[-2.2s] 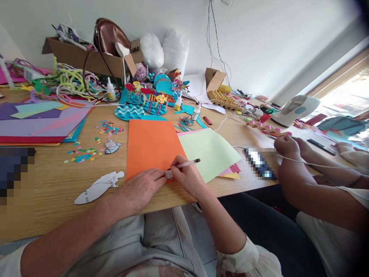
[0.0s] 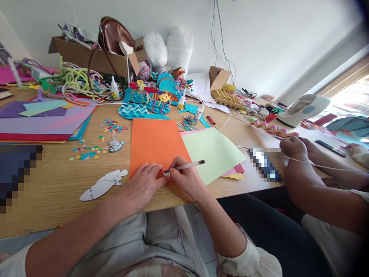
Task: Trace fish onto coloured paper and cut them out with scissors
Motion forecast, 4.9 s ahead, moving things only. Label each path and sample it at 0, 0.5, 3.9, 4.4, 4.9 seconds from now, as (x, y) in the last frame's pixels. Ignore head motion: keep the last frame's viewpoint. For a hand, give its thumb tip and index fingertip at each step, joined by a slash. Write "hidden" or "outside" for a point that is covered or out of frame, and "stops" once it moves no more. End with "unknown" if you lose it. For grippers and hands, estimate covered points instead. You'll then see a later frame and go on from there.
clear pen with black ends: (186, 166) (198, 176) (198, 152) (191, 150) (198, 159)
right hand: (172, 171)/(173, 173) (185, 165)/(178, 165) (189, 144)/(186, 144) (183, 142)/(180, 142) (187, 152)/(184, 149)

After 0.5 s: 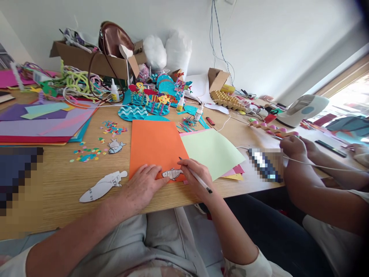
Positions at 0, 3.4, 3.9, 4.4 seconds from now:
clear pen with black ends: (197, 177) (196, 153) (190, 151) (197, 160)
right hand: (183, 166)/(177, 166) (188, 144)/(185, 145) (182, 143)/(179, 143) (186, 153)/(183, 150)

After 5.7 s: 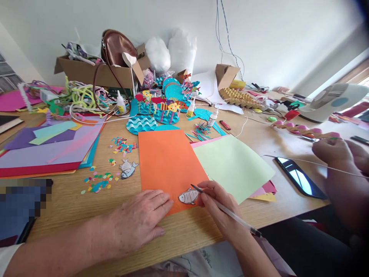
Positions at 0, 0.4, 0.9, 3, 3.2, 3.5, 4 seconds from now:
clear pen with black ends: (225, 210) (225, 215) (215, 201) (233, 217) (228, 217) (221, 215) (217, 215)
striped paper fish template: (189, 197) (189, 197) (190, 196) hidden hidden hidden (110, 214)
left hand: (161, 227)/(173, 206) (167, 220)/(178, 207) (172, 187)/(177, 184) unknown
right hand: (203, 193)/(197, 192) (201, 195)/(196, 195) (205, 196)/(195, 189) (208, 199)/(206, 200) (206, 200)/(204, 203) (202, 202)/(200, 204) (200, 204)/(197, 204)

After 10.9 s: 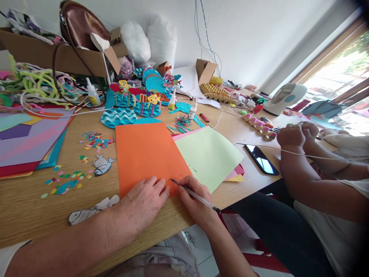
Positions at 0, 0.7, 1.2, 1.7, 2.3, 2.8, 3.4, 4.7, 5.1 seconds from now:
clear pen with black ends: (196, 195) (196, 196) (196, 196) (195, 194) (207, 204) (203, 206) stops
left hand: (157, 198)/(164, 193) (156, 200)/(164, 193) (156, 199)/(164, 192) (156, 199)/(164, 193) (152, 197)/(166, 195) (150, 201)/(166, 196) stops
right hand: (182, 187)/(178, 188) (182, 188)/(178, 188) (182, 187)/(179, 188) (181, 186)/(179, 187) (187, 197)/(186, 199) (186, 201)/(182, 201) stops

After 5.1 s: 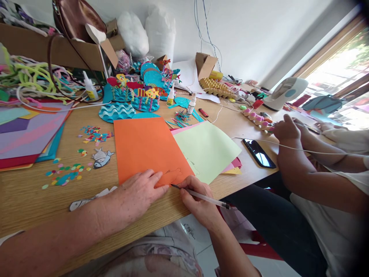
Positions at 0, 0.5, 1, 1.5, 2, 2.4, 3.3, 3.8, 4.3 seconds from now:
clear pen with black ends: (201, 196) (201, 196) (201, 196) (202, 196) (201, 196) (202, 196) (202, 197) (208, 200) (201, 200)
left hand: (147, 193)/(164, 188) (148, 193)/(165, 188) (148, 191)/(165, 187) (149, 192)/(166, 187) (148, 191)/(165, 187) (148, 193)/(166, 187) (149, 192)/(166, 186) (153, 195)/(168, 189) (162, 241)/(163, 231)

